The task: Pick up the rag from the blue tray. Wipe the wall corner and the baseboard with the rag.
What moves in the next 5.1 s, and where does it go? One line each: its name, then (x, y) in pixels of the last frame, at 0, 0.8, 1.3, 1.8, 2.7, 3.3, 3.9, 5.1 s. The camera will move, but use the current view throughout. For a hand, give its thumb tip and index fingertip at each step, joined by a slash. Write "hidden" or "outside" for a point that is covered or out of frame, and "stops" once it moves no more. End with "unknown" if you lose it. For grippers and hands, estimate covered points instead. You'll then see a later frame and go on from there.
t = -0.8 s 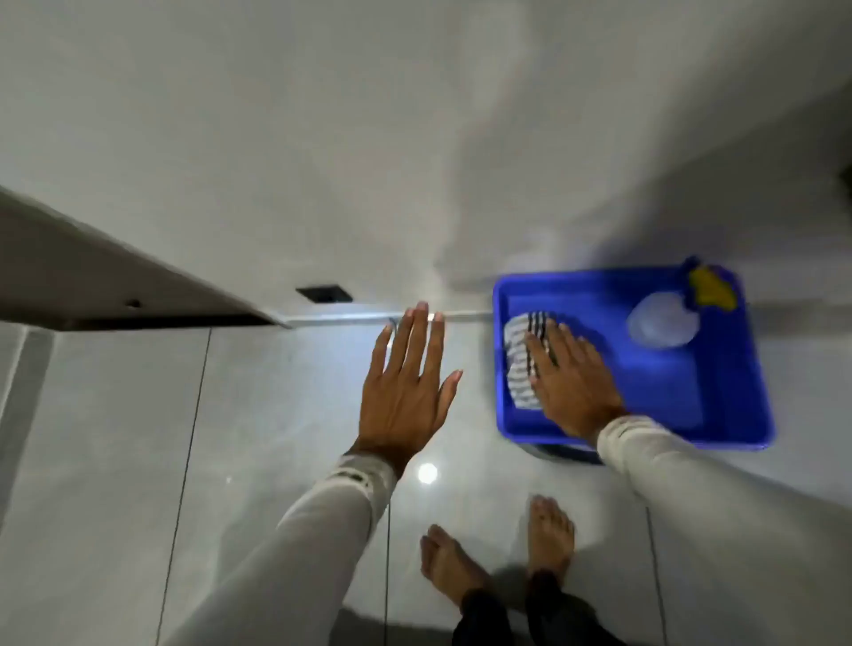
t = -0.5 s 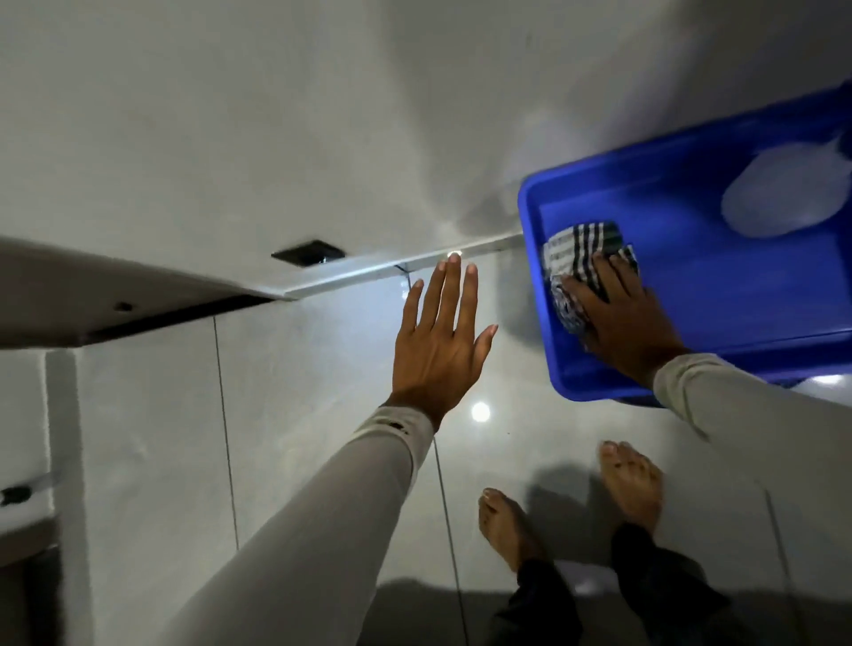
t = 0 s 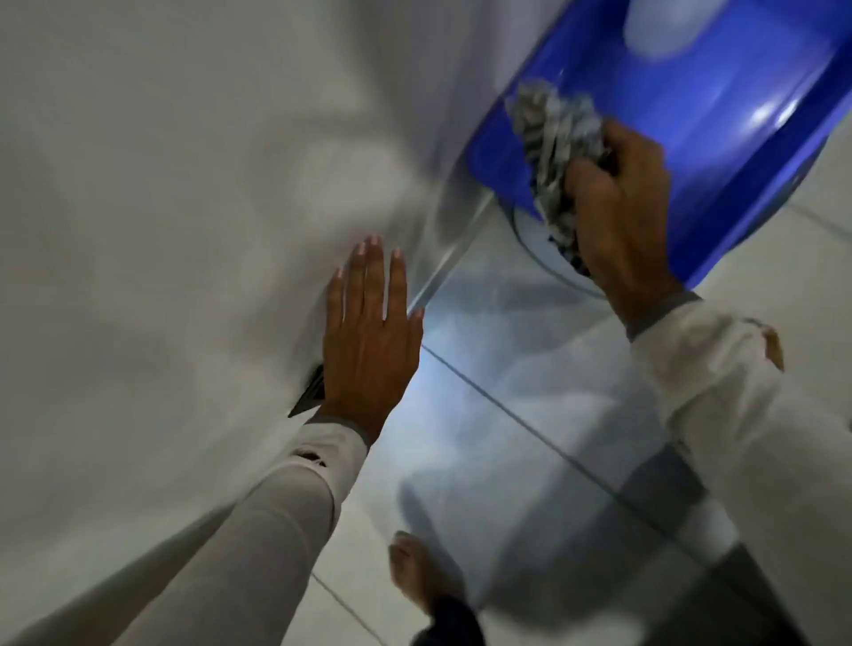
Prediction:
striped black and white rag: (559, 160) (407, 325) (412, 330) (414, 331) (414, 320) (369, 386) (342, 429) (380, 377)
left hand: (410, 301)/(382, 247) (394, 307)/(414, 278) (403, 306)/(425, 273) (401, 306)/(423, 273) (363, 354)/(378, 322) (362, 360)/(369, 318) (359, 381)/(350, 340) (331, 401)/(340, 355)
right hand: (576, 172)/(564, 183) (401, 322)/(420, 300) (401, 321)/(423, 303) (405, 322)/(418, 307) (421, 305)/(432, 290) (357, 383)/(378, 360) (323, 434)/(354, 402) (369, 365)/(375, 350)

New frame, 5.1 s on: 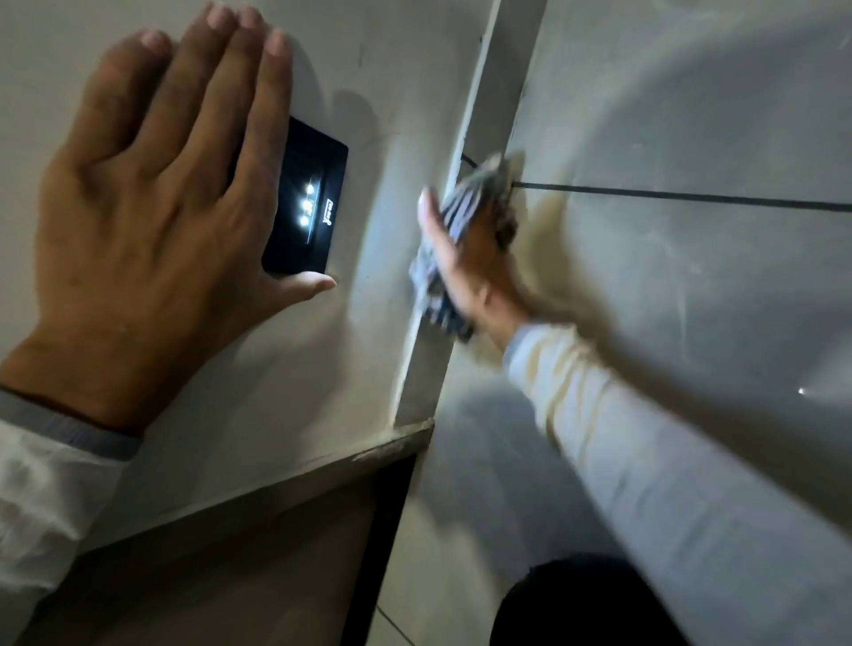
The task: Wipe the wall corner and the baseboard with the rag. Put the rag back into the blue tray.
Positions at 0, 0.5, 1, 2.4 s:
striped black and white rag: (459, 244) (438, 314) (450, 317) hidden
left hand: (333, 256)/(249, 31) (322, 260)/(245, 5) (316, 265)/(256, 33) unknown
right hand: (411, 189)/(440, 212) (391, 301)/(434, 258) (451, 323)/(462, 277) unknown

